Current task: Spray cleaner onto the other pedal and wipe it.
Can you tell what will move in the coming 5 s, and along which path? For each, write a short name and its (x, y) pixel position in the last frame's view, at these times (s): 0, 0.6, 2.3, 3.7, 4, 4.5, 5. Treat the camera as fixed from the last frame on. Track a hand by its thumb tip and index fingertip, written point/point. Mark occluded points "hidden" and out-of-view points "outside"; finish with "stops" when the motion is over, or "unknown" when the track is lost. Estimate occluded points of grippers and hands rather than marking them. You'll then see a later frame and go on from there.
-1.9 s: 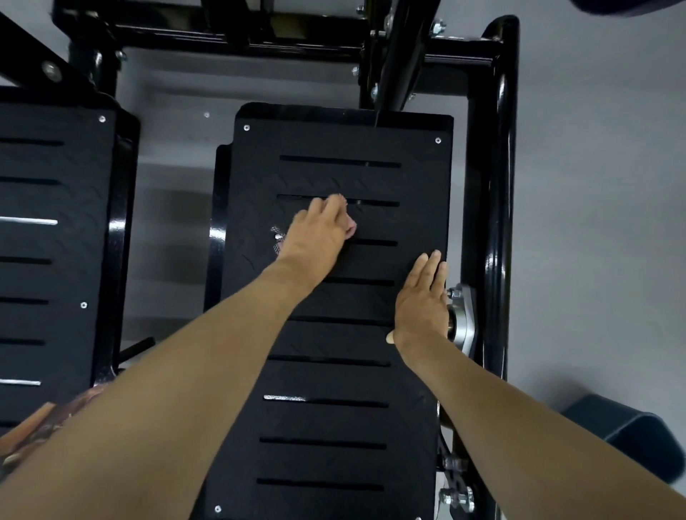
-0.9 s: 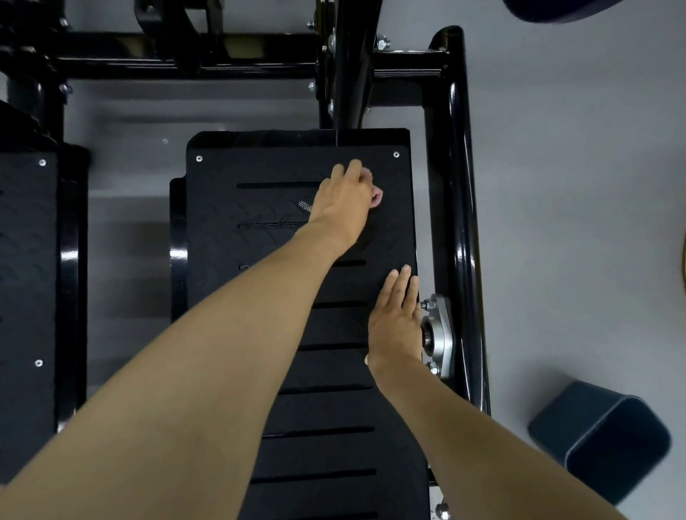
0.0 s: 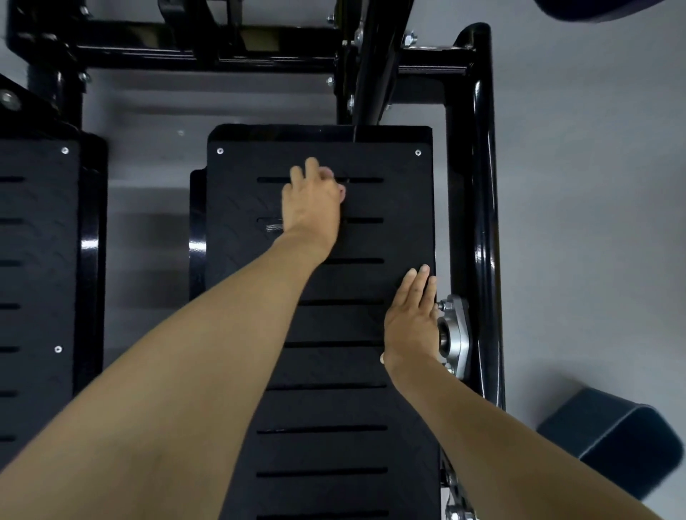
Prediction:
pink cleaning cloth: (334, 185) (303, 189) (373, 136) (208, 235) (207, 176) (198, 253) (195, 390)
left hand: (319, 206)/(319, 178) (285, 204)/(292, 172) (359, 173)/(373, 117) (211, 273)/(204, 219) (202, 207)/(193, 148) (194, 292)/(180, 236) (191, 413)/(170, 367)
right hand: (391, 344)/(418, 272) (389, 346)/(417, 271) (408, 332)/(427, 272) (389, 344)/(415, 272) (390, 344)/(414, 271) (391, 342)/(413, 269) (380, 355)/(405, 280)

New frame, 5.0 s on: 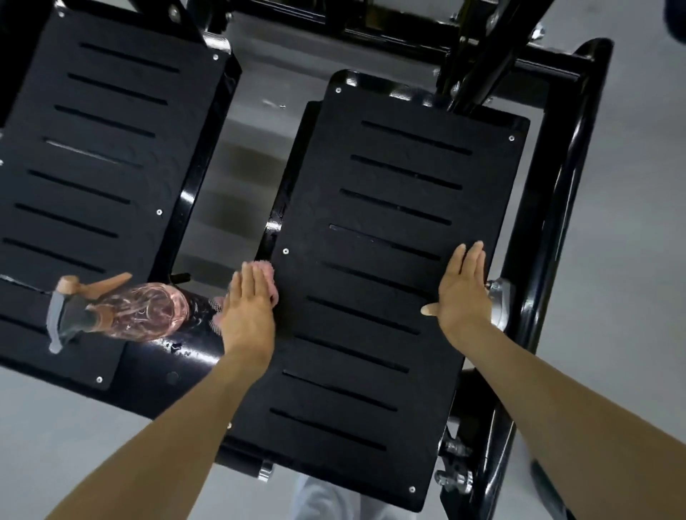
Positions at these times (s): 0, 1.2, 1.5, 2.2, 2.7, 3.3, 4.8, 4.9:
pink cleaning cloth: (257, 282) (200, 421) (223, 462) (322, 471) (399, 506) (378, 456) (439, 263) (439, 272)
left hand: (248, 300)/(244, 255) (215, 441)/(206, 398) (216, 500)/(230, 466) (365, 519)/(343, 488) outside (386, 508)/(385, 496) (466, 294)/(486, 289) (463, 306)/(477, 299)
right hand: (423, 308)/(468, 245) (319, 443)/(333, 383) (323, 469)/(334, 412) (419, 487)/(420, 427) (460, 495)/(455, 438) (466, 495)/(451, 445) (522, 356)/(550, 310) (523, 335)/(561, 299)

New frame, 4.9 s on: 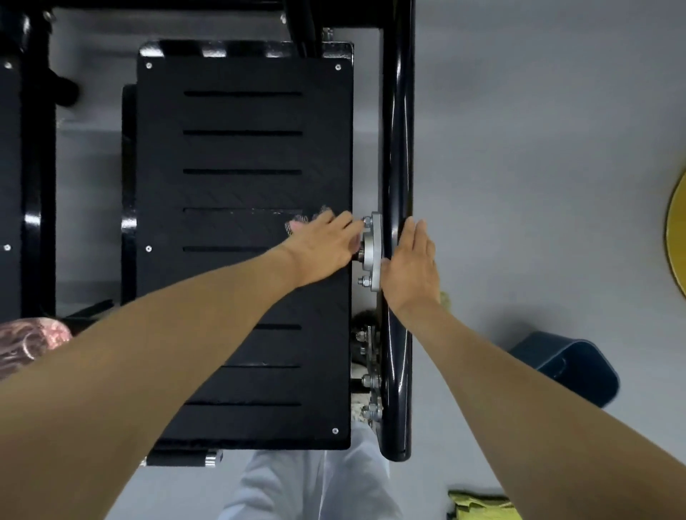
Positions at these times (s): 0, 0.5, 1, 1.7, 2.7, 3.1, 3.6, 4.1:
pink cleaning cloth: (302, 223) (335, 157) (343, 130) (342, 36) (318, 273) (309, 396) (109, 392) outside
pink spray bottle with gray trigger head: (26, 341) (26, 341) (26, 341) (26, 341) (26, 341) (26, 341) (26, 341) (17, 330)
left hand: (333, 248)/(349, 238) (328, 170)/(343, 158) (332, 133)/(352, 123) (326, 50)/(338, 28) (336, 314)/(349, 300) (341, 443)/(349, 432) (94, 406)/(112, 392) outside
right hand: (392, 259)/(417, 214) (402, 217)/(413, 207) (405, 213)/(411, 199) (399, 211)/(410, 202) (397, 290)/(412, 237) (382, 398)/(368, 336) (181, 393)/(151, 335) outside

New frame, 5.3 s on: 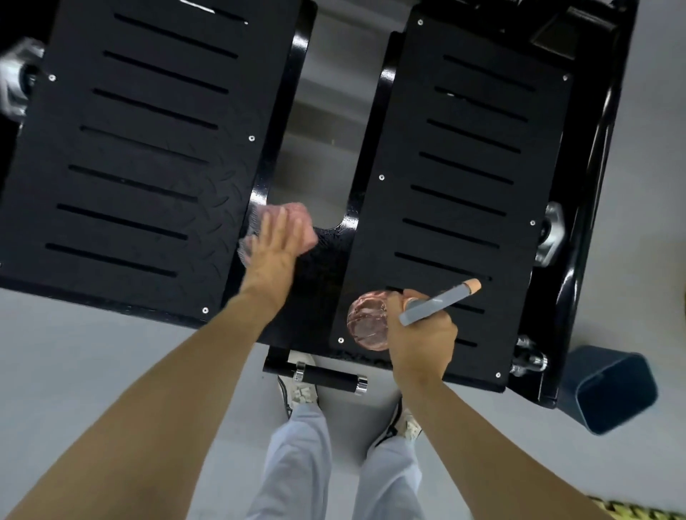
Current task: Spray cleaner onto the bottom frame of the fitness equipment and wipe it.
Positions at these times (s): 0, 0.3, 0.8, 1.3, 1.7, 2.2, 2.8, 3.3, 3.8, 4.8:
pink cleaning cloth: (285, 228) (298, 259) (308, 307) (314, 344) (243, 294) (324, 271) (397, 293) hidden hidden hidden
pink spray bottle with gray trigger head: (388, 316) (380, 322) (382, 336) (361, 366) (354, 373) (376, 368) (433, 383) outside hidden hidden
left hand: (266, 267)/(300, 215) (259, 286)/(318, 254) (280, 333)/(320, 297) (308, 375)/(328, 342) (230, 327)/(251, 285) (303, 298)/(342, 258) (383, 286)/(397, 287) unknown
right hand: (399, 299)/(402, 324) (391, 302)/(395, 330) (392, 312)/(395, 341) (364, 340)/(370, 363) (359, 345)/(364, 366) (388, 341)/(394, 371) (457, 375)/(447, 368) unknown

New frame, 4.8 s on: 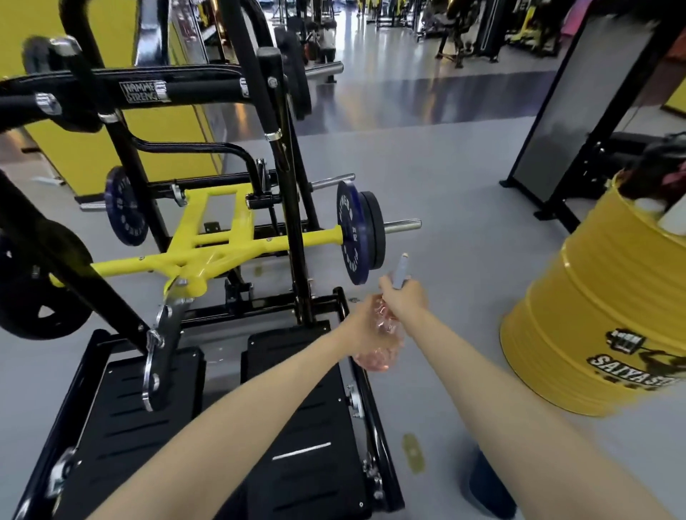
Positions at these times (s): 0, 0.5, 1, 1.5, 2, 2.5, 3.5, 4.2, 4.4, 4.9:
pink cleaning cloth: (375, 335) (416, 301) (390, 313) (381, 335) (370, 314) (366, 320) (382, 351) (408, 448) (418, 456) (413, 451)
pink spray bottle with gray trigger head: (383, 326) (408, 268) (386, 284) (382, 301) (351, 313) (337, 319) (368, 368) (388, 446) (390, 467) (414, 485)
left hand: (395, 339)/(390, 309) (423, 266)/(407, 251) (392, 260)/(385, 263) (382, 286)/(378, 267) (348, 301)/(346, 298) (334, 307)/(334, 305) (362, 349)/(362, 350) (390, 437)/(381, 422) (391, 456)/(380, 442) (408, 467)/(402, 456)
right hand: (384, 279)/(385, 291) (417, 263)/(403, 286) (388, 280)/(371, 290) (375, 307)/(365, 319) (371, 307)/(368, 300) (365, 313)/(363, 314) (381, 344)/(380, 347) (410, 436)/(409, 442) (417, 445)/(417, 448) (406, 438)/(405, 437)

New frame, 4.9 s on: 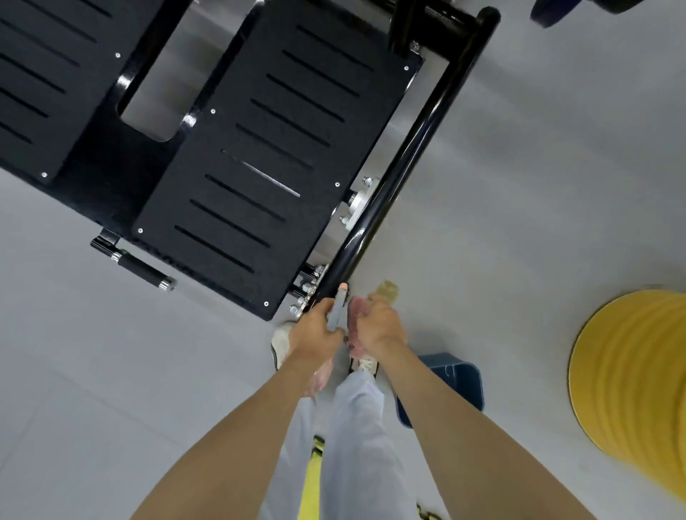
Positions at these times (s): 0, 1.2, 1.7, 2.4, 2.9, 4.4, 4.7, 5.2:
pink cleaning cloth: (359, 325) (430, 279) (440, 286) (449, 298) (426, 291) (384, 179) (428, 128) (454, 68)
pink spray bottle with gray trigger head: (324, 354) (383, 265) (422, 248) (406, 273) (339, 223) (254, 186) (254, 186) hidden
left hand: (337, 331)/(342, 315) (393, 230)/(395, 222) (431, 235)/(427, 215) (409, 243)/(406, 235) (341, 204)/(337, 209) (394, 163)/(384, 192) (429, 116)/(424, 118) (449, 54)/(447, 39)
right hand: (365, 307)/(367, 301) (441, 266)/(441, 259) (450, 275)/(452, 266) (460, 295)/(473, 262) (420, 281)/(428, 288) (393, 176)/(387, 172) (443, 134)/(438, 132) (469, 90)/(467, 92)

